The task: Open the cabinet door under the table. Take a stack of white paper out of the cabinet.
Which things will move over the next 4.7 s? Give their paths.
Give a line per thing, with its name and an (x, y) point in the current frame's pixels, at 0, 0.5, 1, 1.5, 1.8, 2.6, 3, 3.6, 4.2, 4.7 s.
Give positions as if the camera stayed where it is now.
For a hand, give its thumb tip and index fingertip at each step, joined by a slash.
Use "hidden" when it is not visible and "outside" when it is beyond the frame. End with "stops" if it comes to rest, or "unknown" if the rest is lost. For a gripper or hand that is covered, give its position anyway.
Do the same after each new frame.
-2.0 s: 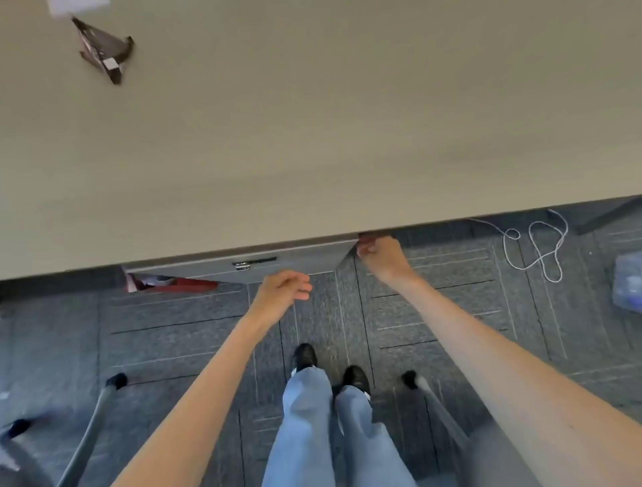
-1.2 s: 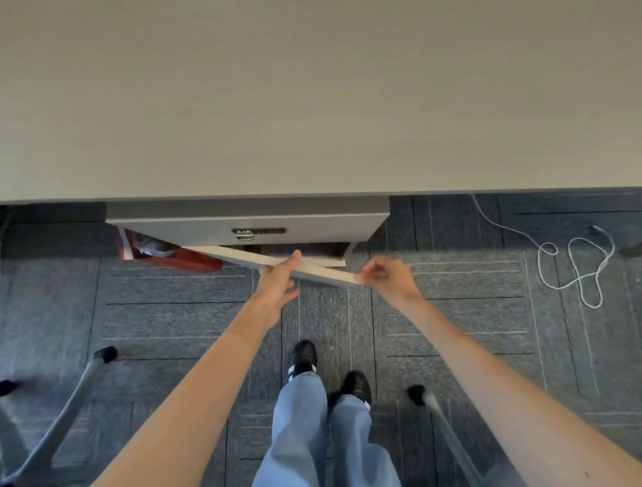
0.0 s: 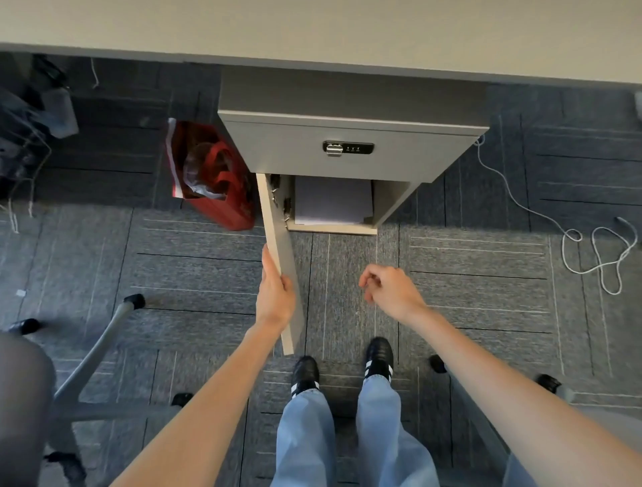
gray cabinet door: (282, 261) (263, 253) (259, 239) stops
stack of white paper: (333, 199) (333, 199) (333, 199) (333, 199) (333, 199) (333, 200) (333, 202) (333, 201) (341, 213) (377, 271)
left hand: (284, 275)/(265, 243) (263, 281)/(254, 252) (312, 236)/(319, 224) (322, 203)/(323, 193) (320, 203)/(307, 194) (311, 199)/(292, 196) (317, 196)/(290, 193) (311, 196)/(303, 191) (313, 210)/(311, 202) (315, 275)/(316, 261)
right hand: (373, 280)/(360, 288) (347, 284)/(336, 292) (358, 251)/(346, 253) (358, 208)/(354, 203) (354, 204)/(363, 191) (349, 207)/(359, 197) (346, 195)/(352, 200) (347, 198)/(348, 196) (364, 214)/(365, 202) (414, 297)/(418, 275)

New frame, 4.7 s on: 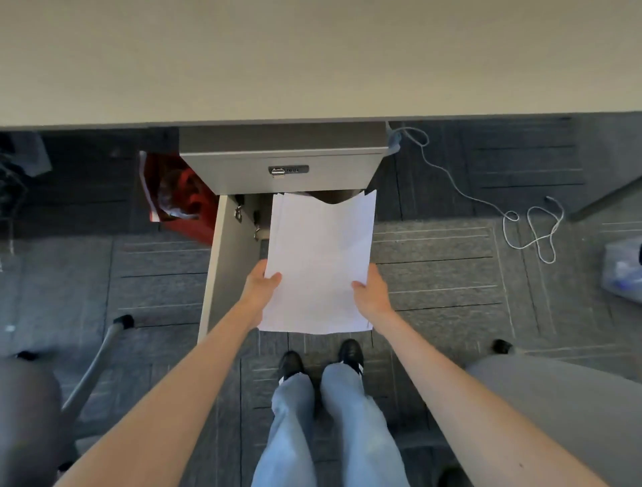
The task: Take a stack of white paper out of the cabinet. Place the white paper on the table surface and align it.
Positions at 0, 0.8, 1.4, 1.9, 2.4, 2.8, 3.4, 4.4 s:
stack of white paper: (319, 263) (380, 270) (475, 26) outside outside outside outside outside
left hand: (277, 273)/(278, 262) (292, 319)/(296, 290) (381, 69)/(371, 47) outside outside outside outside outside
right hand: (358, 282)/(362, 264) (460, 343)/(453, 293) (557, 110)/(556, 67) outside outside outside outside outside

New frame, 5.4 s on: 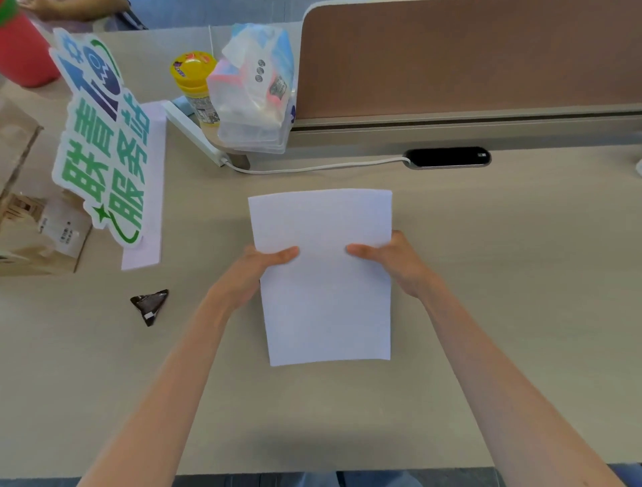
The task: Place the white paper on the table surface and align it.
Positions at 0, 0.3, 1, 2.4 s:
stack of white paper: (324, 276) (309, 273) stops
left hand: (298, 253)/(302, 238) (266, 227)/(275, 226) (262, 229)/(250, 223) (296, 251)/(293, 223)
right hand: (346, 250)/(348, 238) (337, 231)/(336, 230) (349, 232)/(356, 232) (323, 249)/(328, 223)

